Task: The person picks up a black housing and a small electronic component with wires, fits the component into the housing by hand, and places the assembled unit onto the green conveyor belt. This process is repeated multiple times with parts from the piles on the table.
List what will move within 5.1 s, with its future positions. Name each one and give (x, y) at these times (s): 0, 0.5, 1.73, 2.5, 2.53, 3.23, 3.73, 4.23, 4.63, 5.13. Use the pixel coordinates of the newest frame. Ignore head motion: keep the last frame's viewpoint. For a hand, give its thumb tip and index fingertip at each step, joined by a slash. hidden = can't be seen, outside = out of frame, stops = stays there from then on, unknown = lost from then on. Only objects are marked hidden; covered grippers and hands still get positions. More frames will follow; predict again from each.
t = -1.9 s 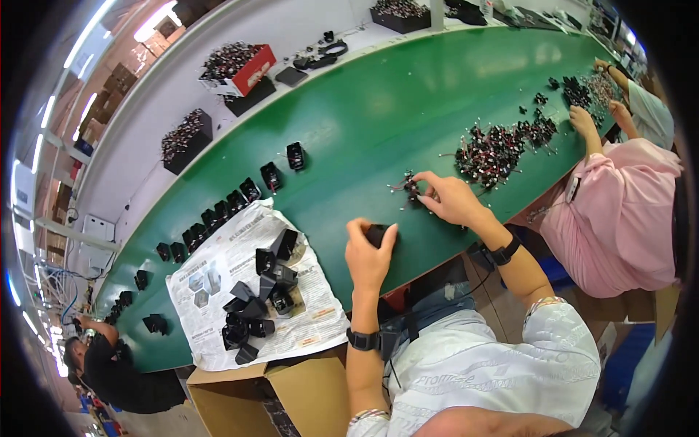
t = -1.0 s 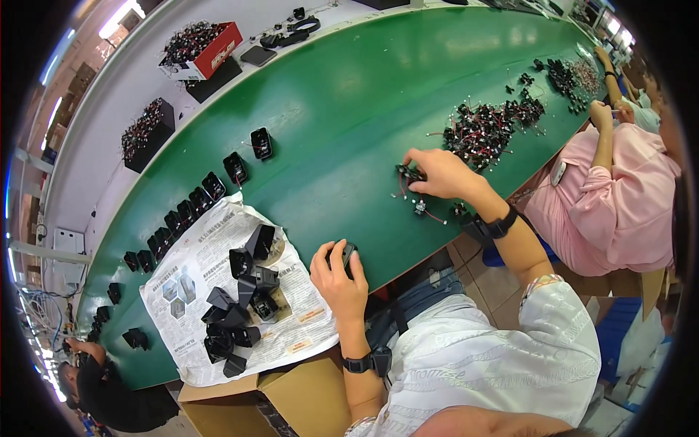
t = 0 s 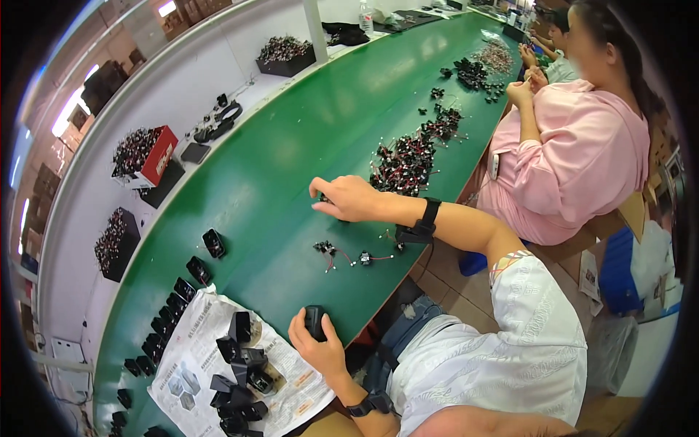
black plastic housing: (315, 322) (311, 330) (321, 329) (329, 350) (327, 351) (332, 349) (330, 345) (325, 345) (256, 234) (223, 237)
small wired electronic component: (324, 200) (325, 320) (336, 330) (340, 335) (340, 337) (342, 354) (337, 351) (337, 352) hidden hidden
left hand: (321, 318)/(302, 311) (315, 334)/(296, 307) (299, 337)/(300, 311) (354, 360)/(311, 318) (355, 361)/(311, 320) (296, 346)/(333, 332) (295, 340)/(331, 326) (293, 343)/(325, 327) (251, 360)/(232, 361) (249, 328)/(228, 322)
right hand: (321, 207)/(320, 197) (334, 323)/(325, 318) (343, 328)/(338, 323) (348, 333)/(341, 330) (348, 335)/(341, 332) (355, 349)/(345, 349) (347, 347)/(338, 345) (358, 356)/(332, 347) (279, 237)/(267, 227) (237, 250)/(234, 235)

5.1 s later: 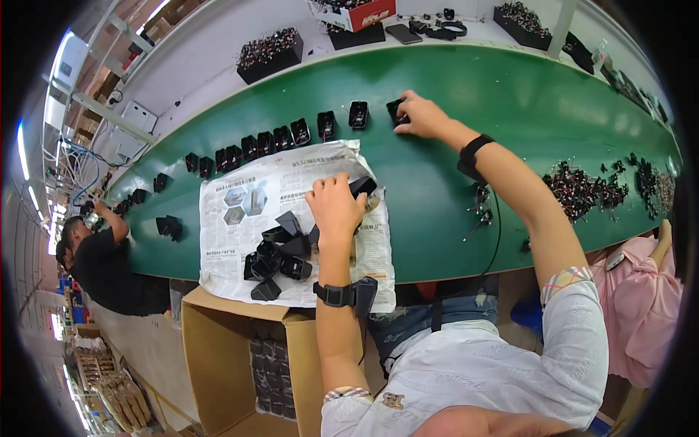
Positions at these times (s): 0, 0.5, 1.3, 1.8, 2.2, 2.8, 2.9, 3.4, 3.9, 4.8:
black plastic housing: (398, 111) (380, 115) stops
black plastic housing: (363, 187) (352, 187) (441, 249) (457, 258) (452, 260) (439, 252) (436, 249) (423, 112) (400, 106) (403, 116)
black plastic housing: (353, 232) (363, 236) (363, 236) (363, 236) (363, 236) (363, 236) (363, 236) (367, 234) (381, 235) (415, 242)
small wired electronic component: (485, 216) (485, 216) (501, 222) (475, 253) (463, 273) (440, 264) hidden hidden hidden hidden
left hand: (360, 198)/(345, 179) (339, 184)/(336, 200) (447, 260)/(430, 234) (452, 284)/(445, 242) (432, 275)/(445, 241) (427, 269)/(433, 236) (432, 262)/(440, 232) (378, 241)/(361, 222) (390, 246)/(381, 228) (426, 249)/(408, 221)
right hand: (398, 131)/(403, 119) (462, 147)/(460, 132) (494, 235)/(497, 222) (477, 266)/(480, 261) (467, 286)/(469, 281) (454, 280)/(450, 269) (456, 286)/(449, 261) (436, 127)/(438, 117) (402, 121)/(406, 111) (486, 175)/(481, 166)

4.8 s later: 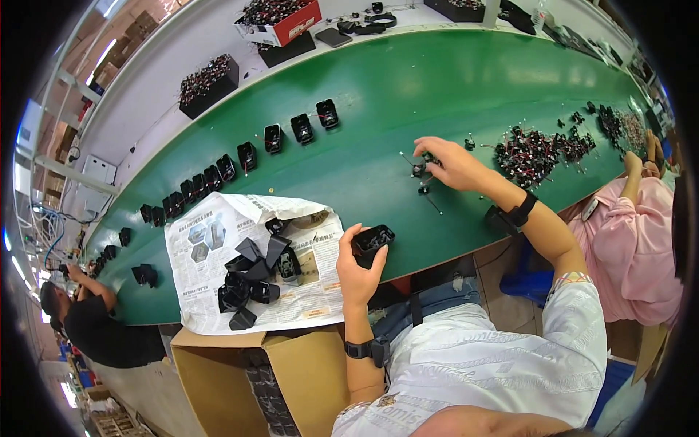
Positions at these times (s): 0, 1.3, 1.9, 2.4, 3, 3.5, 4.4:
black plastic housing: (372, 244) (388, 267) (388, 263) (388, 266) (387, 266) (392, 273) (383, 250)
small wired electronic component: (429, 160) (414, 258) (409, 263) (404, 272) (399, 271) (399, 281) hidden
left hand: (384, 248)/(358, 226) (392, 288)/(384, 243) (396, 290)/(385, 247) (394, 291)/(386, 247) (397, 293)/(381, 250) (390, 295)/(397, 252) (380, 260)/(369, 228)
right hand: (429, 161)/(420, 153) (421, 259)/(419, 252) (415, 269)/(415, 260) (409, 272)/(414, 265) (409, 274)/(404, 263) (410, 282)/(404, 277) (406, 272)/(391, 251)

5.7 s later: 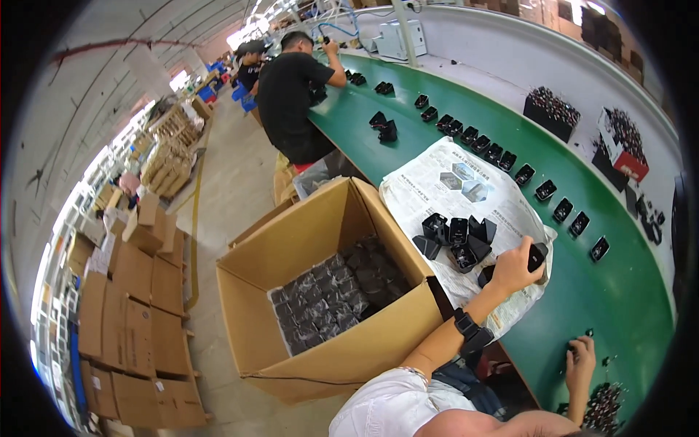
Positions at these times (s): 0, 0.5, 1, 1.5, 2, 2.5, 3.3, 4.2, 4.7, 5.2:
black plastic housing: (535, 257) (548, 252) (571, 328) (559, 320) (566, 339) (549, 328) (537, 291) (532, 317) (530, 334) (526, 339)
small wired electronic component: hidden (592, 342) (596, 328) (584, 332) (578, 346) (556, 351) (559, 338) stops
left hand: (541, 263)/(529, 242) (552, 269)/(545, 240) (572, 344)/(570, 320) (556, 327)/(560, 310) (568, 349)/(571, 331) (556, 347)/(557, 331) (549, 314)/(549, 288) (547, 327)/(546, 322) (543, 312)/(554, 317) (541, 315)/(548, 321)
right hand: (573, 354)/(575, 344) (587, 335)/(588, 337) (590, 338)/(593, 332) (582, 333)/(584, 328) (583, 343)/(582, 341) (556, 352)/(562, 342) (564, 338)/(563, 333) (556, 345)/(561, 342) (551, 350)/(557, 346) (548, 349)/(554, 347)

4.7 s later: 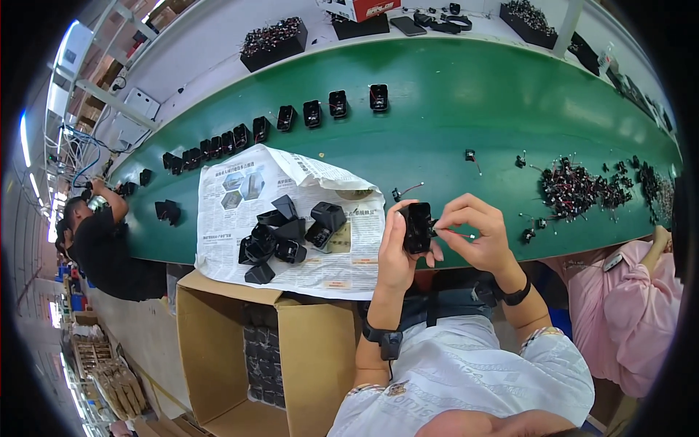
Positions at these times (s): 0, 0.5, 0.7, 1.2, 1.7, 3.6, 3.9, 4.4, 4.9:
black plastic housing: (416, 227) (419, 233) (421, 236) (424, 234) (419, 233) (379, 100) stops
black plastic housing: (328, 215) (328, 215) (328, 215) (328, 215) (328, 215) (329, 240) (391, 255) (425, 248) (425, 245)
small wired electronic component: (433, 227) (427, 229) (431, 229) (437, 226) (426, 240) hidden hidden hidden hidden
small wired electronic component: (396, 194) (396, 194) (396, 194) (396, 194) (396, 194) (396, 194) (398, 206) (443, 244) (457, 219)
left hand: (393, 214)/(414, 200) (394, 219)/(413, 209) (399, 226)/(415, 209) (440, 248)/(413, 219) (394, 221)/(413, 205) (328, 237)/(336, 220) (360, 238)/(398, 235) (443, 251)/(428, 234) (447, 243)/(424, 228)
right hand: (442, 232)/(442, 225) (437, 235)/(438, 231) (440, 235)/(441, 229) (445, 236)/(447, 225) (441, 244)/(437, 237) (429, 191)/(422, 176) (404, 211)/(400, 203) (452, 234)/(454, 243) (465, 211)/(456, 211)

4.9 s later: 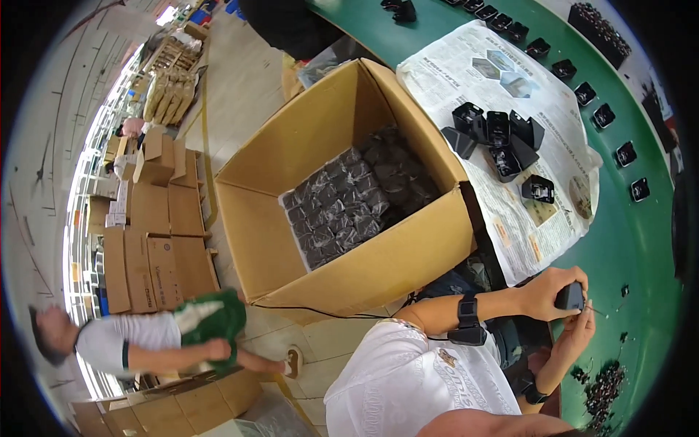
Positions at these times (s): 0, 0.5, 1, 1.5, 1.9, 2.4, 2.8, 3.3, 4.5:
black plastic housing: (569, 296) (563, 281) (572, 270) (578, 276) (586, 276) (592, 283) (585, 282) (651, 218) (654, 198)
small wired electronic component: (584, 306) (569, 301) (582, 294) (585, 293) (583, 285) (576, 293) hidden hidden hidden
left hand: (575, 313)/(583, 288) (565, 302)/(575, 278) (580, 253)/(585, 248) (580, 246)/(586, 263) (577, 236)/(588, 252) (580, 263)/(587, 257) (576, 249)/(585, 242) (562, 229)/(569, 211) (530, 204)/(539, 195)
right hand: (586, 307)/(582, 298) (569, 309)/(571, 303) (585, 298)/(587, 297) (585, 297)/(589, 296) (570, 289)/(580, 286) (566, 293)/(575, 289) (554, 296)/(576, 282) (640, 229)/(647, 224) (602, 299)/(616, 294)

